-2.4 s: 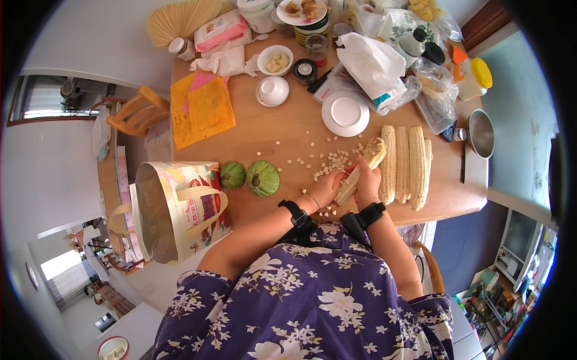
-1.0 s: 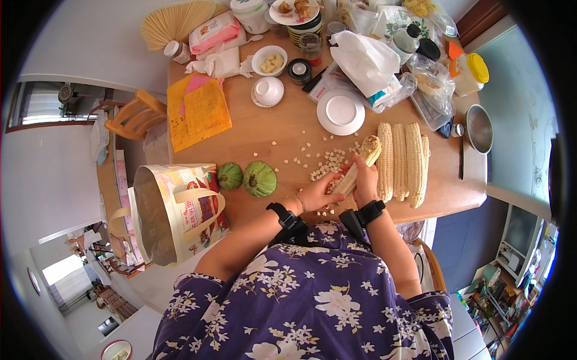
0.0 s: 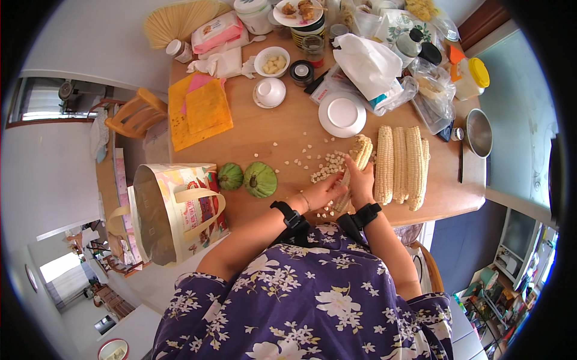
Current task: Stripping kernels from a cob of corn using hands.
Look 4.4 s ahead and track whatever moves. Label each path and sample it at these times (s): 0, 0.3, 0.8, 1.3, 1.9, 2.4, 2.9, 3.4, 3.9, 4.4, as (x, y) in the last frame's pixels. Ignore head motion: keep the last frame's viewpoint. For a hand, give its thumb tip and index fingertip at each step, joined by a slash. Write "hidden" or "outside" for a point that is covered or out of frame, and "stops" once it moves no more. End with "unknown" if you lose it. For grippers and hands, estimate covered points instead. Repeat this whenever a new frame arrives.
partly stripped corn cob: (353, 173) (350, 175) (353, 172) (351, 175) (351, 174) (351, 173) (349, 174) (343, 180) (342, 180) (345, 186)
left hand: (345, 190)/(344, 179) (346, 194)/(346, 180) (340, 205)/(344, 180) (338, 208)/(346, 181) (339, 209)/(347, 183) (338, 208)/(348, 180) (340, 194)/(345, 181) (339, 181)/(340, 183) (331, 171)/(336, 173) (345, 181)/(343, 180)
right hand: (348, 158)/(355, 162) (349, 158)/(349, 163) (352, 157)/(350, 162) (350, 157)/(347, 165) (350, 159)/(348, 164) (351, 158)/(348, 164) (346, 159)/(346, 163) (342, 166)/(340, 169) (343, 164)/(340, 165) (354, 170)/(346, 175)

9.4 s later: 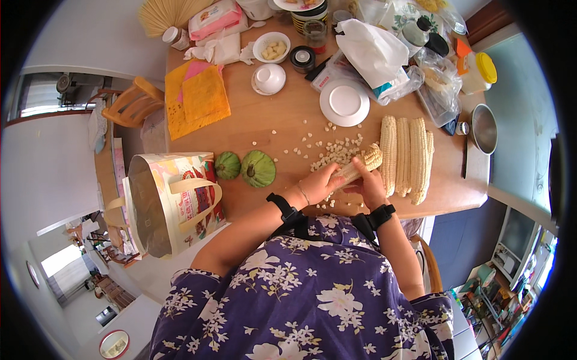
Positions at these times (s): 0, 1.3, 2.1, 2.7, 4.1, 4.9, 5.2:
left hand: (341, 177)/(340, 169) (328, 172)/(331, 177) (327, 181)/(329, 183) (330, 186)/(333, 173) (345, 185)/(339, 176) (348, 186)/(345, 175) (344, 186)/(341, 180)
right hand: (358, 160)/(350, 167) (359, 160)/(356, 162) (359, 157)/(354, 164) (355, 153)/(354, 163) (359, 153)/(356, 154) (367, 147)/(357, 149) (363, 147)/(353, 145)

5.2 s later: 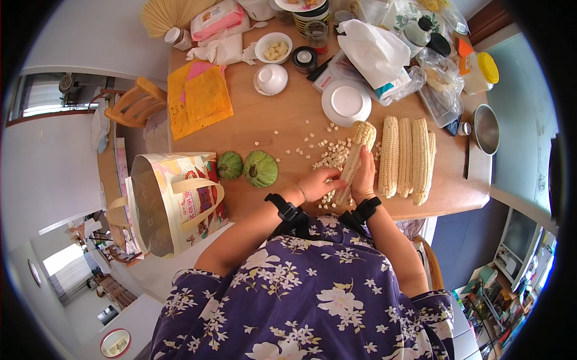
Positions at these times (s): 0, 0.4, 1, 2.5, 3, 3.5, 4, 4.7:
partly stripped corn cob: (353, 162) (356, 162) (354, 163) (344, 175) (345, 180) (342, 176) (341, 180) (339, 181)
left hand: (346, 187)/(343, 180) (345, 198)/(342, 186) (340, 191)/(341, 186) (350, 168)/(347, 157) (347, 168)/(343, 167) (350, 161)/(346, 155) (350, 166)/(348, 159) (346, 168)/(346, 160)
right hand: (366, 147)/(355, 146) (370, 149)/(359, 148) (366, 148)/(356, 150) (359, 146)/(357, 146) (357, 149)/(357, 149) (358, 148)/(356, 147) (360, 149)/(352, 149) (355, 151)/(351, 151)

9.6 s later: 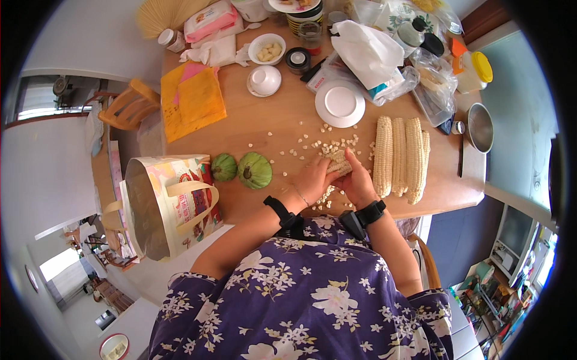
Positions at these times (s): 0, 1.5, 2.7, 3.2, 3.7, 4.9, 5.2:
partly stripped corn cob: (328, 175) (337, 174) (341, 179) (339, 181) (340, 180) (343, 177) (343, 176)
left hand: (334, 172)/(331, 162) (328, 166)/(329, 162) (326, 180)/(322, 183) (325, 179)/(326, 181) (319, 189)/(322, 186) (320, 183)/(320, 182) (329, 184)/(326, 179)
right hand: (350, 150)/(336, 155) (358, 153)/(356, 162) (362, 151)/(364, 164) (362, 151)/(364, 162) (365, 149)/(367, 163) (363, 146)/(370, 163) (360, 144)/(368, 162)

